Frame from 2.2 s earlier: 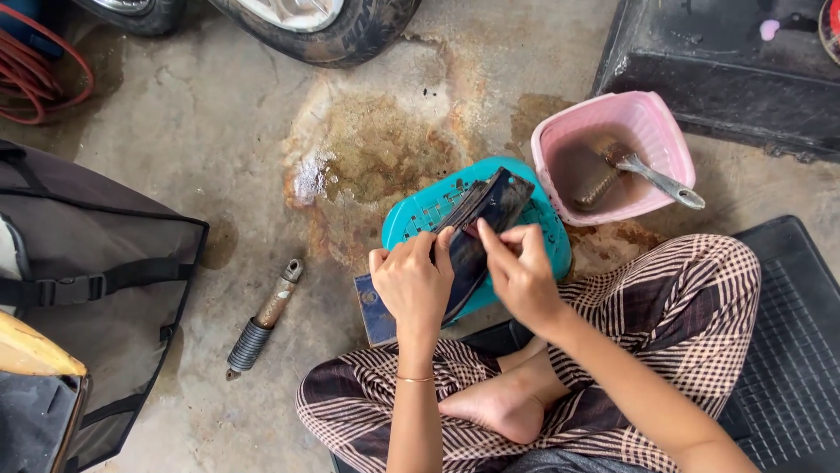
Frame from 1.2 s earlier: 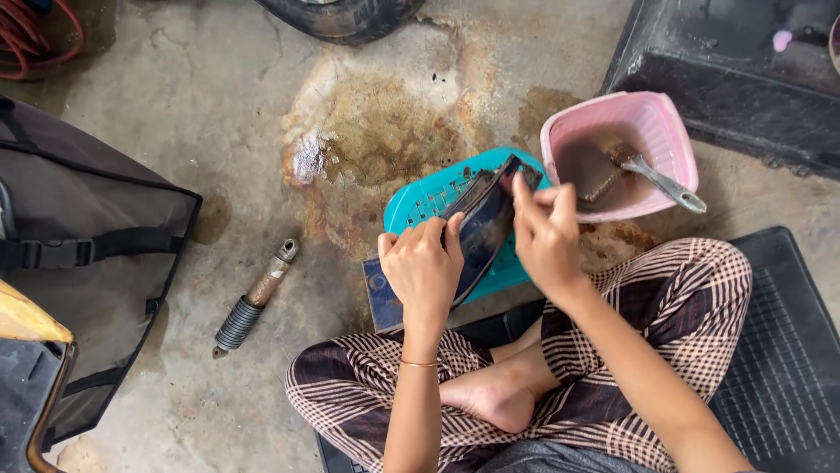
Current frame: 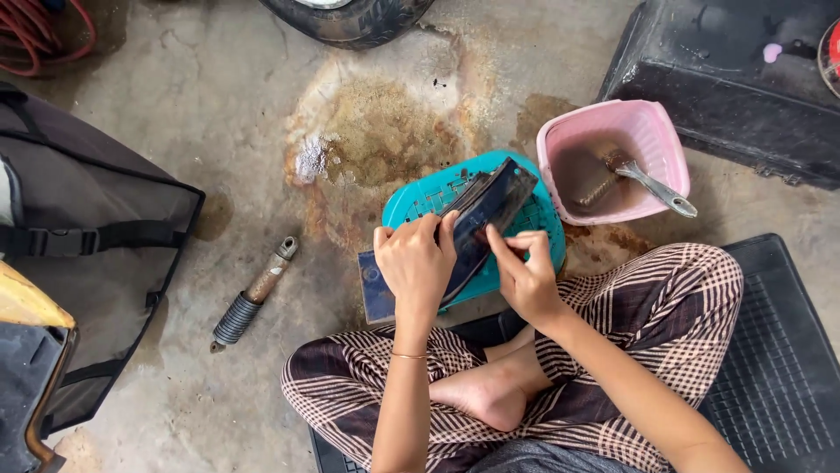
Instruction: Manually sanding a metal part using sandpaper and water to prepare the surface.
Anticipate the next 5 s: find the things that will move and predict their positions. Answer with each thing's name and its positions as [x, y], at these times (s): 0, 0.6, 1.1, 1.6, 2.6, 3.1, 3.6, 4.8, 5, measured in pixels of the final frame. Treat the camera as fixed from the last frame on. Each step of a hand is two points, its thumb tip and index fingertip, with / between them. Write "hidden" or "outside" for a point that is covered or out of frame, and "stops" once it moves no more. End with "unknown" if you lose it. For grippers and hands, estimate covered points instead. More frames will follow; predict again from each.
folded reddish-brown sandpaper: [488, 235] [520, 168] [580, 168] [591, 139] [503, 189] [512, 186] [483, 231] [512, 168] [476, 212]
right hand: [501, 245]/[485, 228] [531, 181]/[522, 157] [589, 159]/[569, 140] [597, 143]/[594, 125] [514, 196]/[507, 183] [522, 198]/[517, 179] [493, 235]/[486, 222] [521, 178]/[514, 160] [488, 219]/[477, 203]

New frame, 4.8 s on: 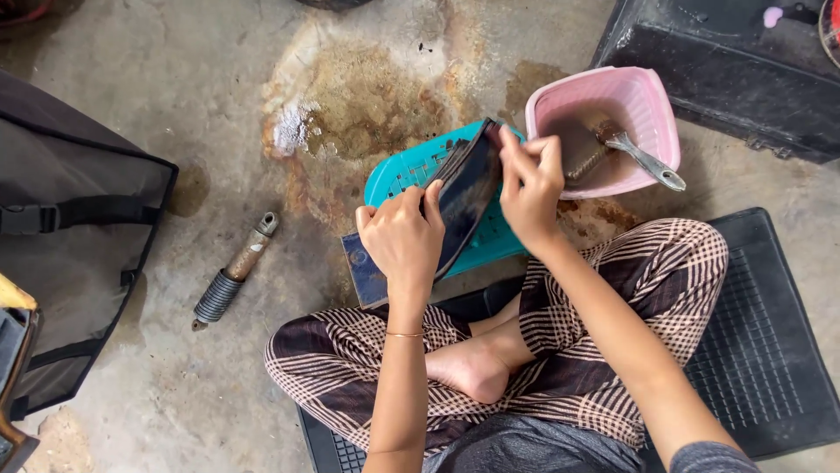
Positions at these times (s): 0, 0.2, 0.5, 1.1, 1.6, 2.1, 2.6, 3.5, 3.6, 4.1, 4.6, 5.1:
folded reddish-brown sandpaper: [499, 137] [461, 184] [472, 173] [515, 129] [481, 152] [472, 166] [499, 136] [467, 183] [456, 214] [500, 132] [459, 179] [483, 164]
right hand: [508, 148]/[501, 129] [474, 192]/[462, 175] [490, 184]/[475, 167] [524, 135]/[514, 123] [490, 159]/[482, 149] [484, 175]/[473, 164] [513, 146]/[505, 143] [478, 193]/[473, 188] [471, 222]/[458, 212] [509, 144]/[505, 139] [462, 185]/[467, 184] [498, 177]/[488, 163]

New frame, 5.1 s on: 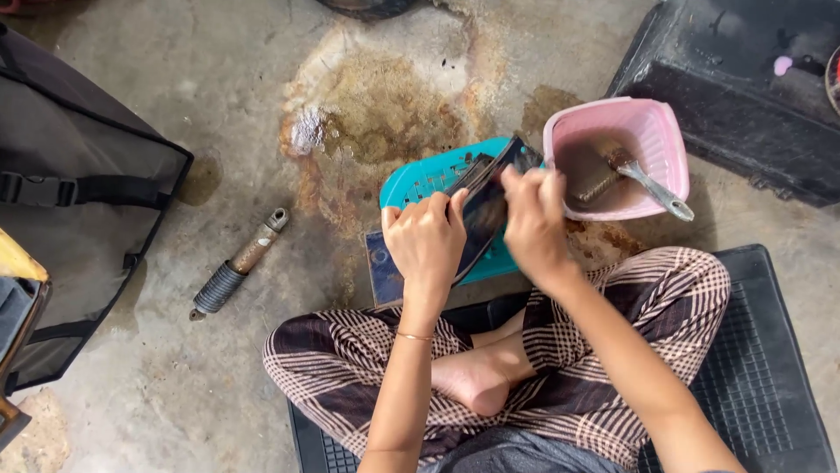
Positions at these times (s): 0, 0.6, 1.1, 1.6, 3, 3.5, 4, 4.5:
folded reddish-brown sandpaper: [503, 177] [518, 163] [488, 202] [477, 210] [510, 167] [538, 149] [518, 168] [544, 147]
right hand: [516, 191]/[508, 177] [526, 176]/[521, 159] [504, 208]/[494, 199] [494, 220]/[482, 207] [519, 182]/[517, 169] [544, 160]/[542, 150] [525, 183]/[520, 172] [551, 162]/[548, 151]

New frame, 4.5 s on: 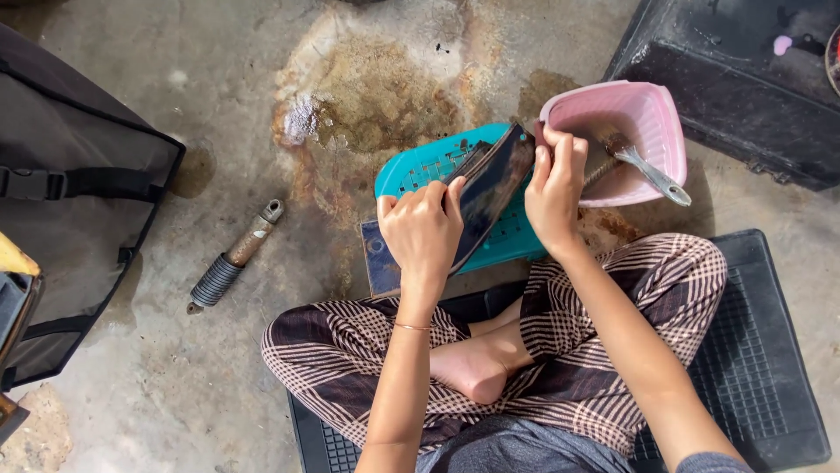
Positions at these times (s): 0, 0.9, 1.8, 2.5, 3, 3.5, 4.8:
folded reddish-brown sandpaper: [539, 133] [537, 134] [525, 132] [506, 158] [509, 152] [483, 205] [479, 197]
right hand: [546, 148]/[543, 137] [546, 149]/[540, 141] [533, 144]/[525, 136] [514, 171]/[513, 163] [516, 164]/[511, 160] [498, 217]/[488, 204] [494, 211]/[477, 195]

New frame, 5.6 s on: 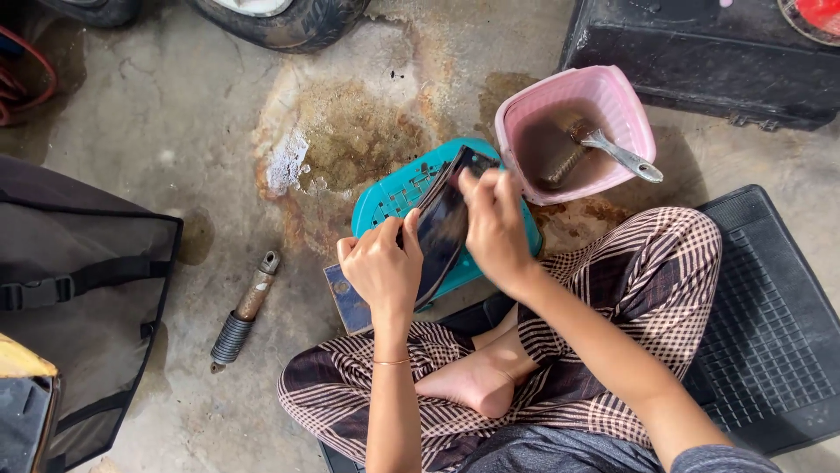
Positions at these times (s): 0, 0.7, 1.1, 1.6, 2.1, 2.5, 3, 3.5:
folded reddish-brown sandpaper: [459, 180] [473, 177] [451, 241] [457, 234] [468, 194] [447, 209] [457, 166] [425, 220]
right hand: [474, 188]/[461, 182] [488, 187]/[479, 170] [468, 248]/[451, 234] [471, 235]/[454, 224] [485, 200]/[471, 191] [457, 215]/[447, 202] [471, 178]/[458, 167] [440, 234]/[429, 213]

